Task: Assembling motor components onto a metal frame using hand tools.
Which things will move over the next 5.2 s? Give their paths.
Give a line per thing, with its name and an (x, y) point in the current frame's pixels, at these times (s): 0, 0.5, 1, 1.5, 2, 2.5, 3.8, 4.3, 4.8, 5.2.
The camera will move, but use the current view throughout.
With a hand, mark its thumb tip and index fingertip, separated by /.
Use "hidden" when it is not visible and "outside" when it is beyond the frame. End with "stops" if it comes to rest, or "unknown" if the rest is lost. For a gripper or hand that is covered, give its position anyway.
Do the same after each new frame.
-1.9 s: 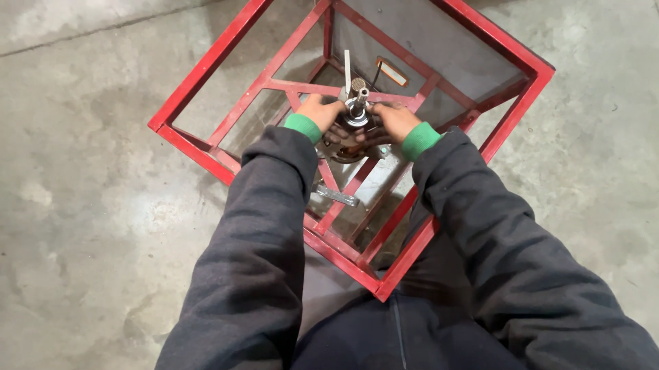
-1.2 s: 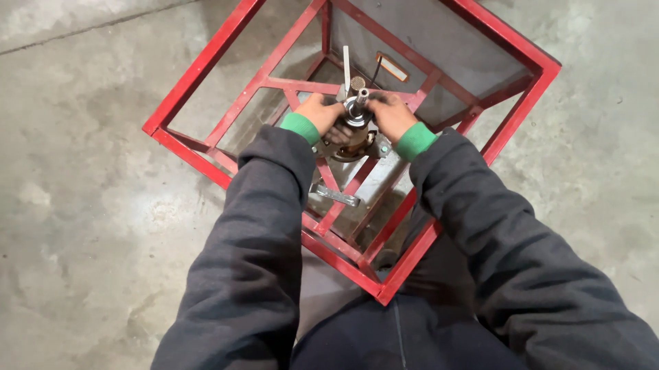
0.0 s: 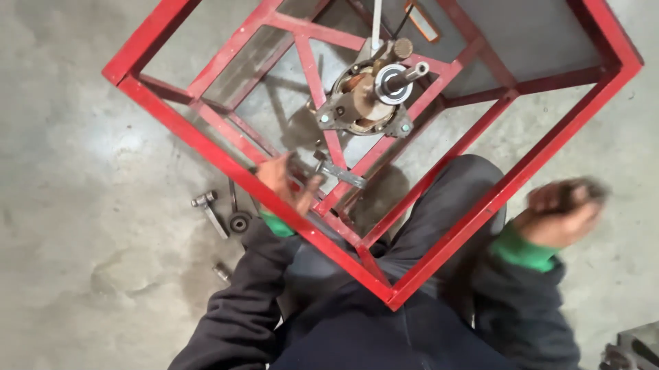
U-shaped metal bracket: (342, 174) (375, 153) (372, 109) (375, 104) (374, 104) (368, 101) (384, 113) (384, 106) (378, 104) (378, 103)
left hand: (313, 171)/(288, 152) (340, 134)/(343, 150) (335, 105)/(316, 93) (338, 121)/(342, 100) (337, 122)/(344, 100) (340, 124)/(341, 102) (364, 120)/(367, 82) (377, 113)/(373, 82) (327, 120)/(331, 99) (325, 115)/(328, 98)
right hand: (585, 192)/(573, 192) (422, 187)/(439, 148) (407, 133)/(412, 105) (405, 123)/(414, 92) (405, 143)/(423, 119) (405, 134)/(407, 130) (402, 123)/(410, 103) (408, 112)/(408, 92) (407, 120)/(417, 96) (405, 118)/(413, 93)

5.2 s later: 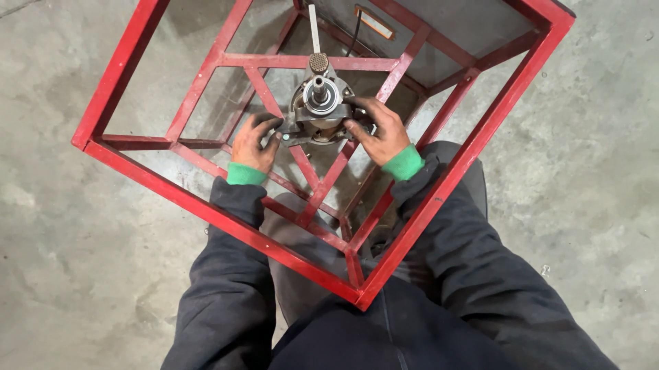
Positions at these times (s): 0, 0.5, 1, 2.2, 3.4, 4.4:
left hand: (280, 135)/(280, 121) (299, 100)/(299, 95) (305, 98)/(311, 100) (307, 119)/(302, 98) (278, 132)/(267, 114) (287, 191)/(278, 177)
right hand: (346, 125)/(349, 100) (352, 96)/(348, 88) (342, 86)/(338, 96) (339, 119)/(343, 89) (354, 104)/(357, 81) (533, 74)/(494, 72)

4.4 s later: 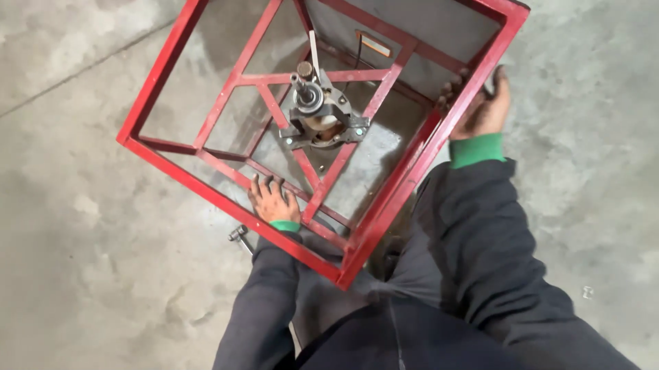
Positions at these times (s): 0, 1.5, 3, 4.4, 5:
small steel hammer: (242, 238) hidden (229, 248) hidden (125, 265)
short dark steel pipe: hidden (478, 243) (309, 93) (306, 98) (303, 111)
left hand: (289, 192)/(282, 179) (288, 199)/(278, 190) (227, 249)/(222, 249) unknown
right hand: (501, 71)/(465, 73) (467, 239)/(483, 232) (326, 79)/(317, 68) (292, 95)/(292, 85) (302, 107)/(295, 96)

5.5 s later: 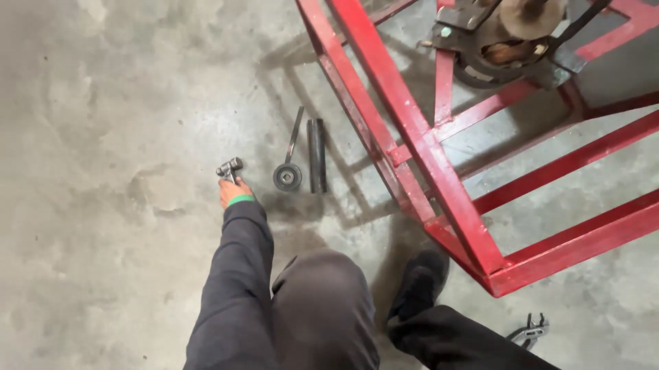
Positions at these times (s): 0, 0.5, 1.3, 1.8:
small steel hammer: (231, 173) (229, 193) stops
long dark steel pipe: (317, 155) (317, 155) (325, 176) hidden
left hand: (237, 179)/(226, 183) (276, 162)/(264, 156) (329, 185)/(309, 154) unknown
right hand: (543, 72)/(540, 41) (551, 327)/(567, 303) (521, 284)/(524, 270) unknown

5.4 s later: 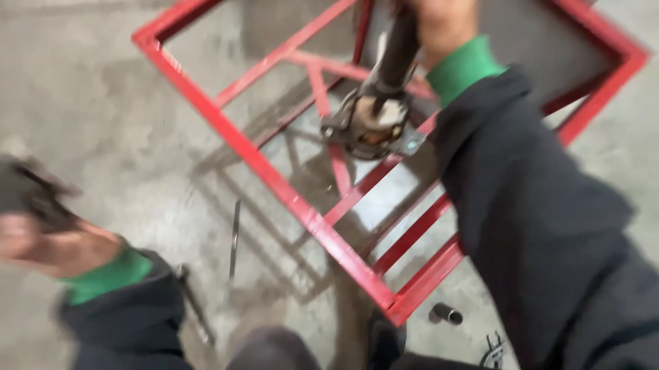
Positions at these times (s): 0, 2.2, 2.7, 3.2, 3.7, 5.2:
round toothed gear: (29, 193) outside outside outside outside hidden
long dark steel pipe: hidden outside (422, 19) (416, 32) (416, 30) hidden
left hand: (37, 224)/(40, 200) outside outside outside outside unknown

